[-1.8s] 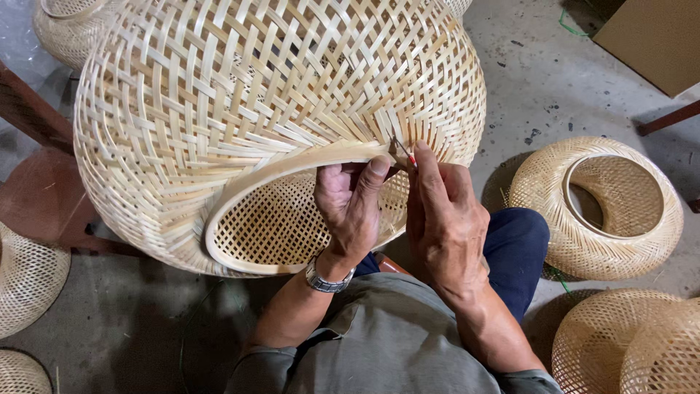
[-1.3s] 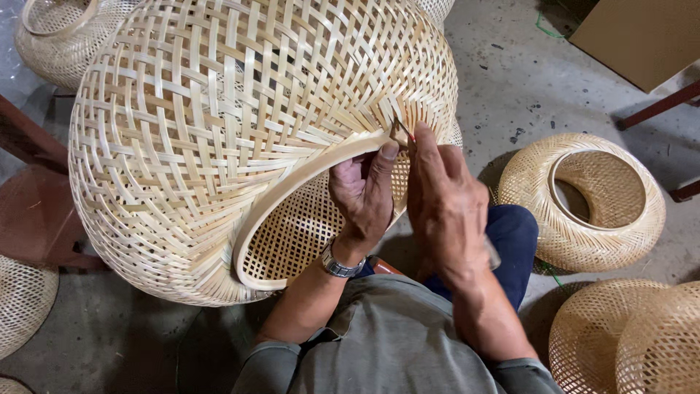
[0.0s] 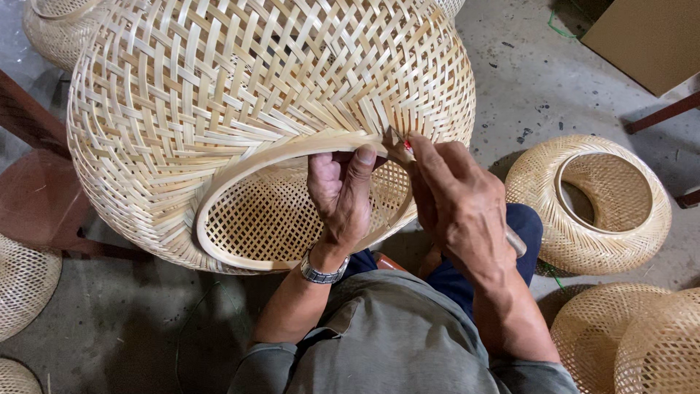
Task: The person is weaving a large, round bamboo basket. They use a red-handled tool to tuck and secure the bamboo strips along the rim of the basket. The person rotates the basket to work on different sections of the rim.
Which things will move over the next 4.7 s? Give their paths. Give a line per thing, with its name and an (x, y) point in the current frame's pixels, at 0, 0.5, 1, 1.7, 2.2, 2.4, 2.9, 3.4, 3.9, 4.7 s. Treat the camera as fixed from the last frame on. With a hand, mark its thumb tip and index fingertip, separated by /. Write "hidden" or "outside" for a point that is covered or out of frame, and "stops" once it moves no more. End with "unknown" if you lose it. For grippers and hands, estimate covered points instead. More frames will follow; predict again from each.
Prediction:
large woven bamboo basket: (271, 120) (277, 116) (278, 112) (300, 111) (329, 118) (323, 93) (317, 84) (319, 86) (325, 98) (340, 103)
red-handled knife tool: (413, 151) (402, 151) (390, 151) (506, 159) (508, 198) (491, 212) (456, 224) (448, 227) (444, 226) (442, 197)
left hand: (366, 154)/(357, 129) (360, 152)/(352, 127) (355, 145)/(339, 120) (341, 164)/(357, 144) (338, 112)/(352, 113) (347, 90)/(354, 92) (300, 79)/(309, 66) (364, 109)/(326, 54) (388, 155)/(363, 96) (390, 185)/(381, 141)
right hand: (410, 166)/(413, 133) (401, 173)/(406, 136) (391, 172)/(398, 132) (469, 167)/(494, 105) (482, 193)/(488, 175) (464, 204)/(468, 186) (423, 214)/(450, 187) (412, 222)/(444, 189) (410, 222)/(443, 193) (412, 204)/(440, 147)

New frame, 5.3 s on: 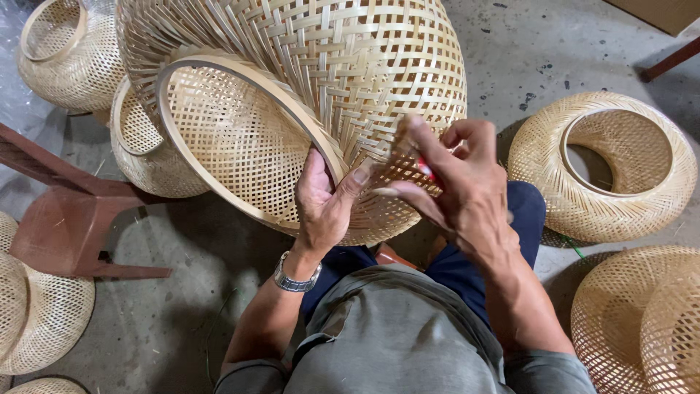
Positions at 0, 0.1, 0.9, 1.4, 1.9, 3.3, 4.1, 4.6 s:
large woven bamboo basket: (297, 96) (296, 96) (293, 99) (294, 98) (283, 98) (272, 102) (254, 108) (259, 112)
red-handled knife tool: (428, 172) (460, 176) (430, 186) (439, 190) (436, 172) (514, 99) (458, 185) (440, 181)
left hand: (361, 173)/(351, 134) (360, 172)/(349, 134) (362, 180)/(357, 150) (368, 181)/(359, 151) (368, 171)/(354, 139) (371, 171)/(350, 138) (268, 79)/(254, 50) (262, 60)/(247, 32)
right hand: (392, 193)/(417, 123) (409, 171)/(445, 111) (397, 181)/(408, 132) (395, 179)/(407, 142) (428, 181)/(445, 120) (507, 88)/(514, 53) (437, 169)/(433, 161) (412, 183)/(423, 132)

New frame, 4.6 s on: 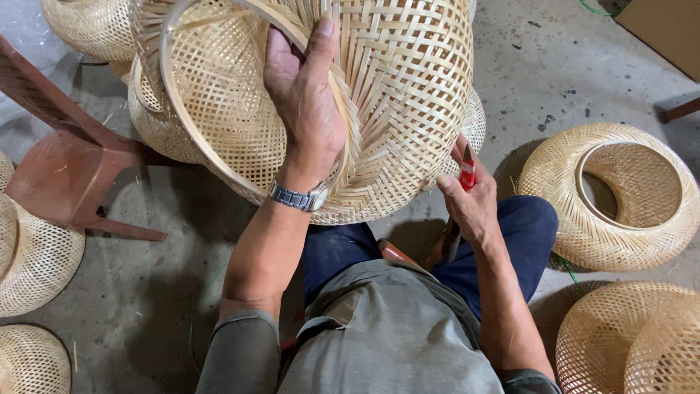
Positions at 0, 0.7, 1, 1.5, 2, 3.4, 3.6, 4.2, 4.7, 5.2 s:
large woven bamboo basket: (306, 82) (313, 89) (320, 88) (330, 96) (333, 108) (331, 103) (331, 104) (325, 106) (322, 103) (328, 99)
red-handled knife tool: (466, 182) (479, 156) (480, 149) (485, 142) (490, 134) (491, 134) (491, 137) (441, 202) stops
left hand: (328, 28)/outside (380, 88)/(376, 39) (373, 78)/(383, 49) (387, 60)/(387, 73) (425, 115)/(424, 87) (425, 112)/(416, 59) (425, 115)/(419, 62) (422, 118)/(413, 64) (418, 116)/(408, 61) (415, 115)/(414, 60)
right hand: (441, 179)/(456, 132) (453, 142)/(466, 104) (457, 131)/(468, 100) (466, 122)/(470, 98) (479, 120)/(468, 115) (479, 119)/(468, 110) (479, 125)/(474, 112) (410, 190)/(422, 157) (409, 193)/(419, 159) (409, 196)/(417, 164)

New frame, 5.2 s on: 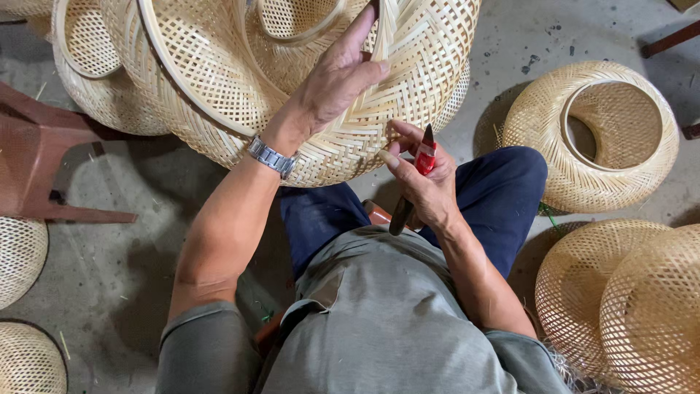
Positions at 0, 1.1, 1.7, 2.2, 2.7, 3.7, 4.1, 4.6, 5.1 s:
large woven bamboo basket: (290, 53) (325, 22) outside (360, 25) (298, 52) (297, 57) (294, 50) (293, 27) (294, 14)
red-handled knife tool: (422, 164) (478, 139) (461, 155) (460, 155) (476, 123) (484, 114) (483, 117) (483, 126) (466, 143)
left hand: (393, 66)/outside (427, 139)/(437, 79) (445, 147)/(453, 84) (442, 136)/(452, 84) (415, 121)/(413, 52) (409, 128)/(408, 51) (411, 134)/(408, 58) (407, 84)/(396, 43) (442, 14)/outside
right hand: (390, 161)/(397, 124) (464, 133)/(462, 130) (473, 135)/(461, 127) (464, 122)/(459, 123) (445, 111)/(457, 81) (449, 104)/(467, 66) (448, 111)/(469, 65) (445, 121)/(472, 73) (433, 139)/(459, 96)

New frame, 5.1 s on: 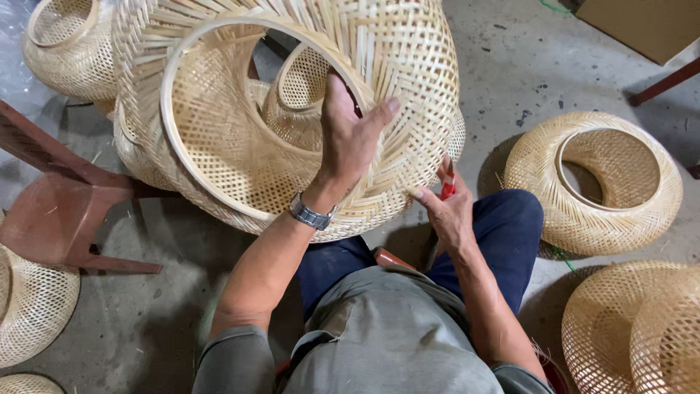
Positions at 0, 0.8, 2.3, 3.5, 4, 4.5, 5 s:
large woven bamboo basket: (287, 98) (289, 80) (271, 106) (271, 118) stops
red-handled knife tool: (446, 194) (484, 145) (436, 195) (428, 197) stops
left hand: (399, 97)/(368, 51) (398, 160)/(383, 120) (350, 153)/(318, 95) (339, 176)/(281, 139) (337, 178)/(285, 146) (325, 180)/(305, 159) (336, 176)/(304, 156)
right hand: (414, 191)/(438, 152) (465, 135)/(481, 99) (410, 199)/(420, 151) (403, 208)/(412, 162) (399, 208)/(412, 163) (400, 211)/(411, 164) (396, 210)/(412, 157)

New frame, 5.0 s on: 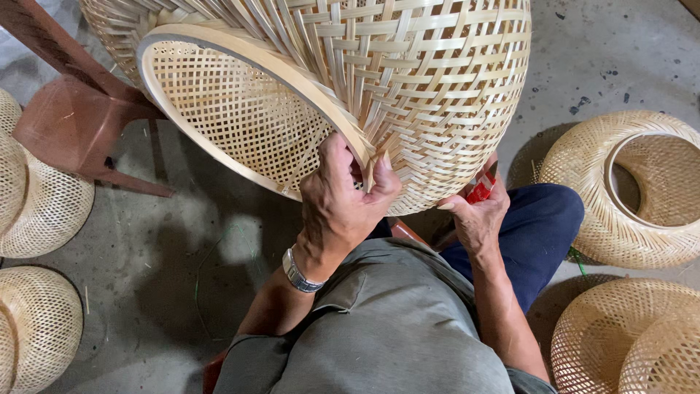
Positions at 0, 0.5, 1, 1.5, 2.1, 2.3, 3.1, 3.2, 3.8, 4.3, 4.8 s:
large woven bamboo basket: (315, 71) (317, 69) (311, 67) (308, 66) (306, 66) (307, 69) (337, 73) (308, 72) (318, 78) (308, 83) (310, 81)
red-handled knife tool: (478, 194) (479, 194) (479, 192) (479, 190) (477, 189) (477, 191) (509, 180) (510, 176) (467, 199) (468, 189) (473, 192)
left hand: (388, 156)/(357, 127) (385, 158)/(365, 146) (380, 147)/(364, 126) (372, 157)/(369, 147) (374, 156)/(370, 142) (370, 157)/(362, 124) (419, 75)/(415, 21) (424, 77)/(416, 19) (413, 93)/(393, 46) (415, 98)/(387, 49) (416, 104)/(387, 53)
right hand: (442, 202)/(470, 142) (442, 200)/(468, 140) (439, 199)/(478, 136) (442, 197)/(478, 135) (442, 196)/(477, 135) (440, 195)/(481, 134) (493, 170)/(505, 118) (500, 162)/(508, 114) (457, 205)/(483, 150) (449, 197)/(492, 139) (432, 203)/(442, 151)

